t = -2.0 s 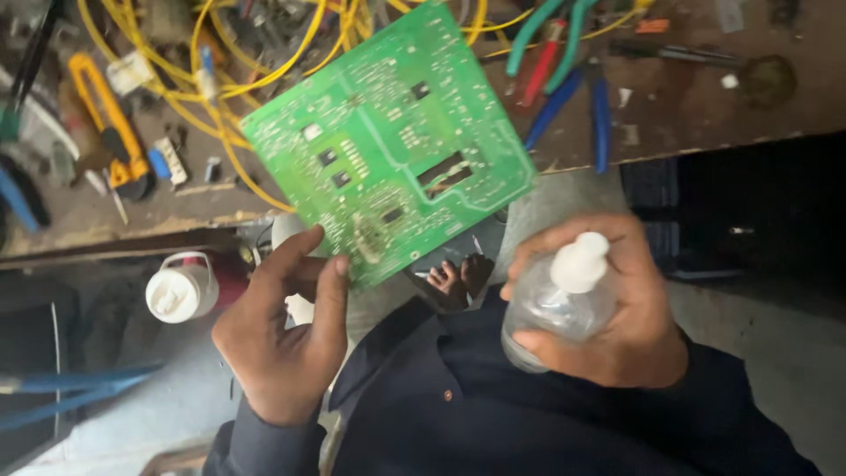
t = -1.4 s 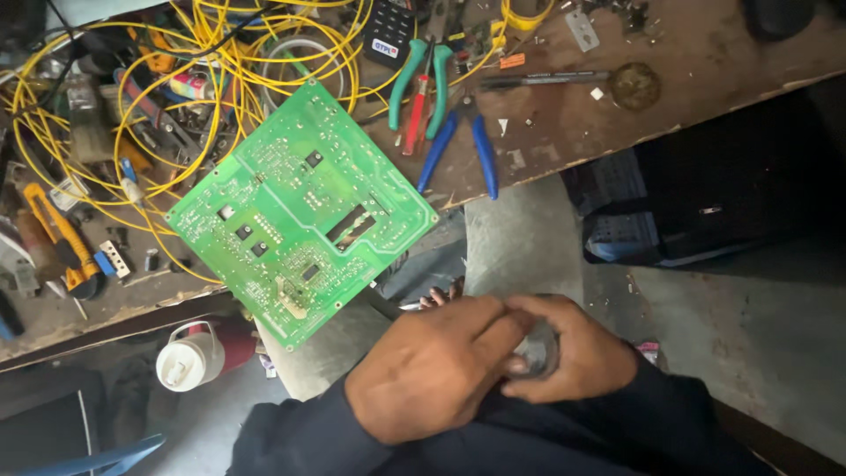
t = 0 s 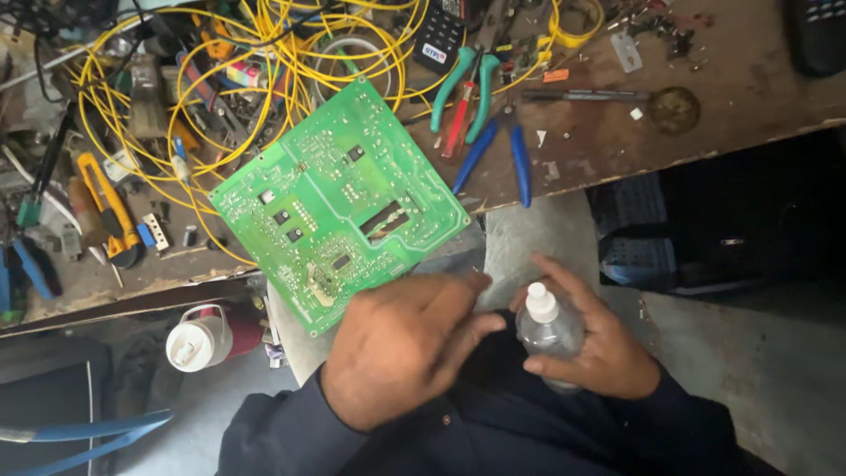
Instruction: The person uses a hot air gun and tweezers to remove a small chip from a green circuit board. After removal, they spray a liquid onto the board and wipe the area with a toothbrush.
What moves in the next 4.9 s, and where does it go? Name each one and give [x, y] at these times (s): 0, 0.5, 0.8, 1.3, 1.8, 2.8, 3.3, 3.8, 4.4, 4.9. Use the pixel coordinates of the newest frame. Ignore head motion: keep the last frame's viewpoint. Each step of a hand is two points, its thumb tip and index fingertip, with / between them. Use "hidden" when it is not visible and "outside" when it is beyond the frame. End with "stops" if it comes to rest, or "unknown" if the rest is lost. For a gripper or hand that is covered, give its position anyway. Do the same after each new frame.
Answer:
clear spray bottle: [551, 333] [574, 308] [555, 301] [550, 309] [550, 311] [551, 309] [535, 318] [532, 317] [528, 322] [527, 324]
pink and white toothbrush: [48, 196] [48, 196] [48, 196] [48, 196] [48, 196] hidden hidden hidden [457, 378] [461, 375]
left hand: [497, 329]/[482, 284] [287, 247]/[260, 238] [120, 238]/[104, 244] [248, 196]/[229, 196] [269, 215]/[244, 234] [51, 150]/[30, 170] unknown
right hand: [528, 368]/[538, 259] [568, 322]/[594, 225] [556, 315]/[576, 220] [546, 325]/[567, 235] [538, 331]/[556, 247] [538, 330]/[553, 246] [518, 353]/[534, 276] [510, 351]/[532, 272] [505, 338]/[522, 270] [504, 338]/[522, 269]

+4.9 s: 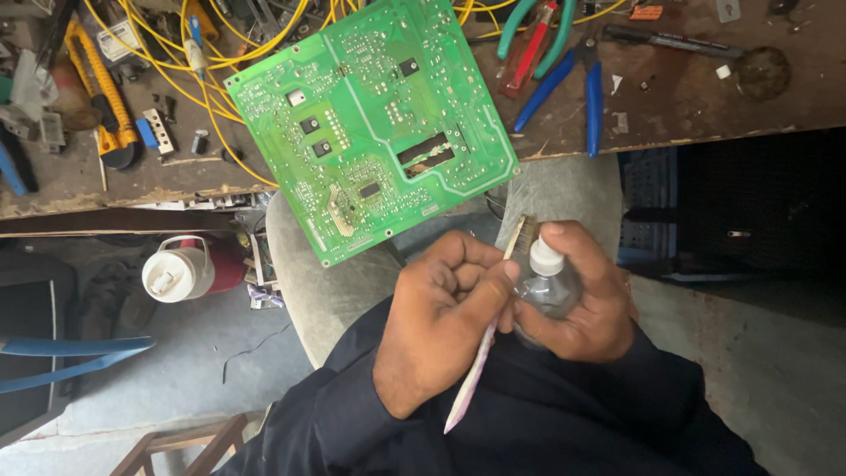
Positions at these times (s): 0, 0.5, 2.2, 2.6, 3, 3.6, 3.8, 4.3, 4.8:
pink and white toothbrush: [485, 331] [487, 329] [337, 215] [338, 218] [315, 201] [353, 209] [314, 220] [347, 199] [320, 232]
left hand: [511, 270]/[509, 272] [512, 266]/[512, 273] [297, 256]/[324, 226] [327, 235]/[347, 210] [296, 267]/[327, 233] [313, 255]/[345, 219] [295, 248]/[321, 220] [305, 245]/[333, 221] [305, 258]/[330, 227]
right hand: [516, 300]/[554, 231] [517, 303]/[555, 228] [513, 225]/[537, 130] [476, 218]/[475, 168] [473, 220]/[475, 170] [475, 218]/[474, 165] [467, 219]/[475, 168] [472, 223]/[473, 169] [477, 225]/[480, 171]

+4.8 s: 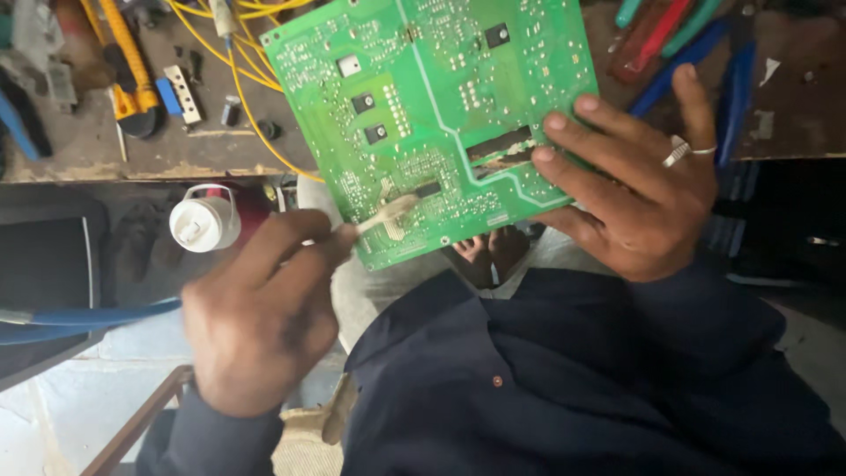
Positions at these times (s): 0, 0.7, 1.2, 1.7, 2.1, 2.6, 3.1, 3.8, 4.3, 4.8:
pink and white toothbrush: [364, 226] [358, 245] [382, 203] [358, 179] [399, 231] [376, 220] [391, 223] [385, 212] [363, 197] [397, 223]
left hand: [342, 246]/[373, 216] [339, 271]/[371, 232] [342, 242]/[376, 213] [349, 231]/[383, 194] [334, 266]/[368, 233] [349, 236]/[381, 197] [362, 241]/[381, 215] [350, 212]/[377, 190] [332, 228]/[357, 211] [354, 233]/[384, 211]

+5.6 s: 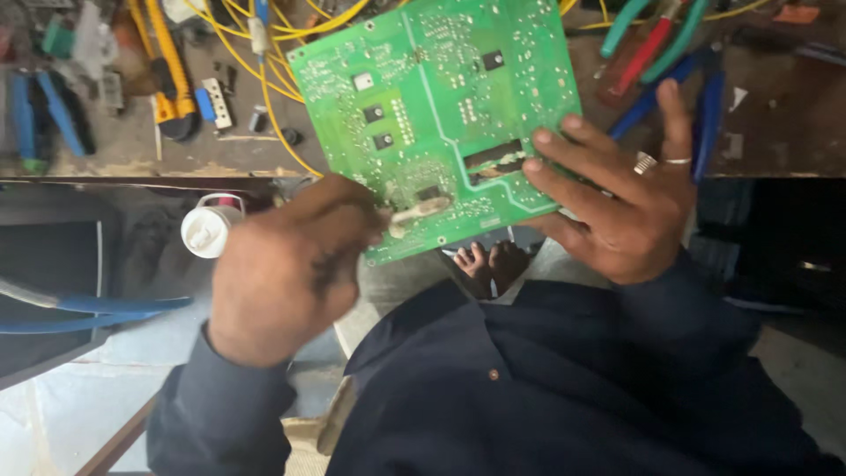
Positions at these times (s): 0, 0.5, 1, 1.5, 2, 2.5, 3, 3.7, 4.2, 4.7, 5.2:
pink and white toothbrush: [397, 218] [394, 208] [381, 175] [255, 119] [99, 50] stops
small wooden-handled tool: [132, 58] [132, 58] [132, 58] [132, 58] [132, 58] [132, 58] [117, 75] [559, 209] [482, 253] [475, 267] hidden
left hand: [342, 241]/[368, 223] [343, 225]/[377, 207] [350, 243]/[378, 214] [73, 95]/[43, 16] [268, 161]/[256, 163] [183, 32]/[158, 61] [175, 131]/[160, 120] [324, 143]/[310, 111] [425, 233]/[430, 199] [438, 250]/[449, 221] [250, 188]/[228, 159]
right hand: [519, 223]/[532, 168] [523, 219]/[534, 165] [531, 221]/[539, 166] [536, 181]/[541, 149] [545, 166]/[586, 126] [548, 180]/[566, 141] [573, 202]/[577, 142] [556, 224]/[555, 192] [500, 253]/[505, 211] [498, 264]/[502, 228] [476, 329]/[485, 234]

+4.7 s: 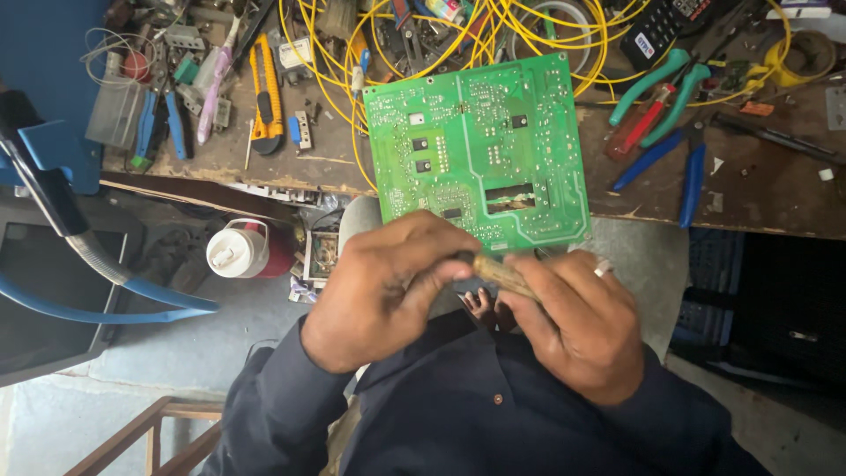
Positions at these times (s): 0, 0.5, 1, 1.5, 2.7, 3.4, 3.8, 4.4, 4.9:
green circuit board: [476, 159] [476, 159] [476, 159] [476, 159] [476, 159] [448, 179] [456, 213] [621, 356] outside
small wooden-handled tool: [502, 274] hidden hidden hidden [196, 39] [196, 39] hidden hidden hidden
left hand: [462, 271]/[475, 246] [298, 206]/[286, 179] [280, 175]/[247, 138] [359, 252]/[346, 220] [396, 272]/[388, 249] [356, 266]/[371, 245] [298, 307]/[354, 279] [435, 347]/[477, 331] [523, 393]/[557, 374]
right hand: [510, 295]/[517, 261] [491, 345]/[503, 263] [648, 266]/[661, 257] [698, 181]/[716, 169] [720, 176]/[733, 176] [721, 170]/[734, 155] [786, 179]/[813, 162] [841, 446]/[784, 371] outside

